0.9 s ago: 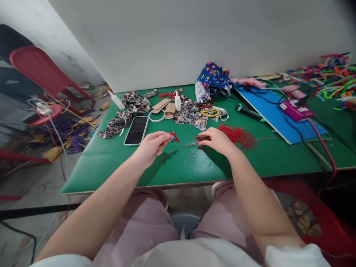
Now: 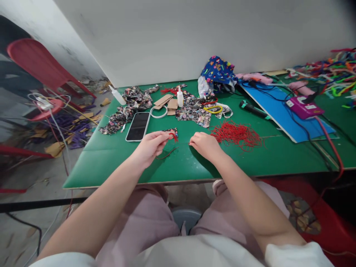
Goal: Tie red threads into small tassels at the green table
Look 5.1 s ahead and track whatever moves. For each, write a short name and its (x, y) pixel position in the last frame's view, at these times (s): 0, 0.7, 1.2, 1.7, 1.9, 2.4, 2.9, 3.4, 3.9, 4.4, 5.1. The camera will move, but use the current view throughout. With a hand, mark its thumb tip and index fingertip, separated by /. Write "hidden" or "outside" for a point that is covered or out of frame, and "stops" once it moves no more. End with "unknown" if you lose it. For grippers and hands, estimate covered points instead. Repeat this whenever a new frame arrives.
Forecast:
red ribbon tassel: (175, 136) (178, 139) (173, 139) (169, 138) (174, 137) (183, 134) (183, 140) (182, 133) (178, 134) (174, 135) (178, 144)
left hand: (171, 137)/(170, 140) (181, 141)/(181, 145) (169, 136)/(171, 140) (168, 129)/(170, 132) (175, 129)/(177, 131) (183, 128)/(186, 131) (185, 126)/(189, 129) (183, 122)/(186, 124) (175, 120)/(179, 124) (174, 126)/(177, 129) (183, 138)/(184, 142)
right hand: (191, 144)/(192, 146) (179, 137)/(175, 139) (180, 141)/(181, 144) (181, 134)/(179, 135) (179, 136)/(175, 132) (180, 136)/(178, 134) (182, 135)/(180, 137) (180, 136)/(184, 144) (176, 141)/(178, 146) (182, 135)/(180, 132) (178, 137)/(174, 133)

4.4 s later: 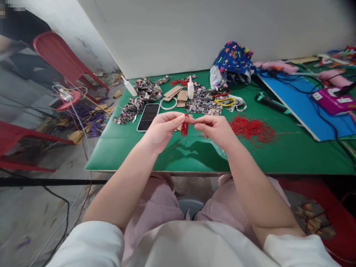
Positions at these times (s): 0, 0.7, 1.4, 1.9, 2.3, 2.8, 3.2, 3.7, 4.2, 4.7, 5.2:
red ribbon tassel: (185, 125) (188, 135) (187, 135) (185, 132) (185, 127) (182, 124) (174, 126) (175, 127) (176, 128) (176, 128) (179, 130)
thin red thread: hidden hidden hidden hidden hidden (195, 135) (191, 131) (185, 125) stops
left hand: (186, 116)/(189, 119) (194, 128)/(195, 133) (192, 127)/(194, 132) (188, 127)/(189, 130) (186, 121)/(187, 124) (183, 121)/(184, 125) (174, 122)/(176, 126) (176, 119)/(180, 122) (178, 120)/(181, 122) (178, 121)/(181, 123) (181, 122)/(184, 124)
right hand: (193, 126)/(190, 123) (188, 128)/(185, 123) (192, 126)/(190, 129) (191, 126)/(189, 128) (195, 125)/(192, 126) (204, 130)/(203, 132) (201, 135)/(202, 138) (184, 123)/(186, 123) (185, 128)/(184, 124) (188, 124)/(188, 125) (186, 127)/(184, 128)

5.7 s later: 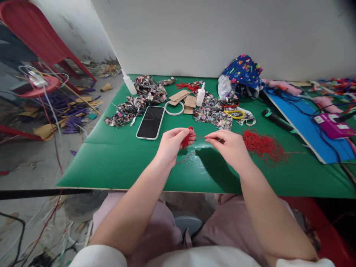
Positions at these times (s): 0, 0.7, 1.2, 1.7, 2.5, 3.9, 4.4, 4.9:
red ribbon tassel: (187, 138) (208, 153) (220, 162) (222, 164) (212, 145) (211, 142) (207, 139) (205, 139)
thin red thread: (201, 137) (203, 147) (212, 152) (214, 155) hidden hidden (206, 148) (200, 147)
left hand: (192, 129)/(194, 132) (205, 160)/(205, 161) (210, 171)/(216, 170) (215, 173)/(220, 174) (203, 150)/(209, 148) (205, 147)/(209, 144) (198, 141)/(206, 139) (195, 140)/(204, 137)
right hand: (207, 140)/(205, 140) (208, 147)/(206, 148) (222, 154)/(221, 154) (220, 154)/(219, 154) (216, 153)/(219, 149) (214, 152)/(211, 149) (206, 156)/(205, 146) (201, 152)/(199, 149)

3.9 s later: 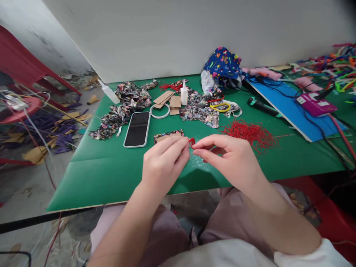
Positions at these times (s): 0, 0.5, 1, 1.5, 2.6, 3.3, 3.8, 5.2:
red ribbon tassel: (192, 142) (187, 139) (185, 139) (183, 139) (186, 140) (184, 140) (193, 141) (204, 159)
thin red thread: hidden (188, 148) (183, 148) (181, 148) (187, 148) (186, 149) (198, 140) hidden
left hand: (187, 147)/(191, 144) (178, 143)/(185, 140) (174, 142)/(182, 138) (171, 141)/(178, 138) (177, 144)/(185, 141) (175, 143)/(183, 140) (186, 142)/(191, 142) (206, 153)/(205, 158)
right hand: (195, 151)/(192, 149) (189, 157)/(187, 146) (185, 153)/(184, 150) (183, 155)/(183, 151) (184, 154)/(186, 152) (183, 157)/(186, 157) (201, 142)/(201, 146) (198, 144)/(198, 146)

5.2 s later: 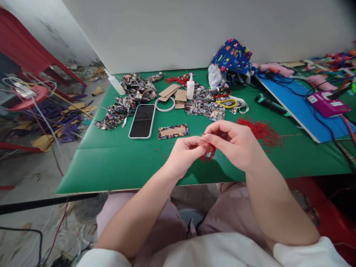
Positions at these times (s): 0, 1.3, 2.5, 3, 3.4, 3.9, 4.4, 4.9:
red ribbon tassel: (209, 152) (210, 139) (208, 149) (215, 130) (211, 128) (210, 130) stops
left hand: (211, 146)/(210, 151) (209, 141)/(210, 142) (210, 144)/(211, 147) (202, 138)/(203, 136) (217, 151)/(220, 150) (216, 151)/(220, 151) (215, 151)/(219, 154) (217, 153)/(222, 152)
right hand: (204, 137)/(204, 139) (210, 126)/(211, 130) (216, 120)/(216, 125) (228, 109)/(226, 115) (215, 119)/(212, 123) (213, 121)/(210, 126) stops

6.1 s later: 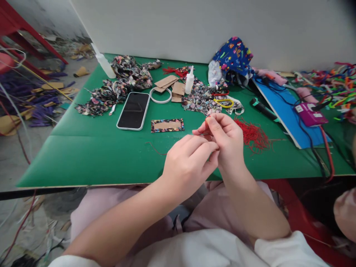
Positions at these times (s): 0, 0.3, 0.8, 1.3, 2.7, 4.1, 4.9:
red ribbon tassel: (207, 126) (210, 124) (201, 137) (201, 137) (206, 134) (190, 131) (197, 128)
left hand: (214, 150)/(217, 152) (200, 140)/(204, 143) (189, 120)/(195, 123) (199, 123)/(206, 141) (203, 139)/(207, 131) (187, 125)/(191, 128) (194, 133)/(196, 132)
right hand: (211, 117)/(207, 123) (215, 115)/(212, 120) (213, 118)/(210, 123) (214, 120)/(211, 121) (226, 110)/(221, 116) (194, 134)/(189, 136) (200, 125)/(199, 125)

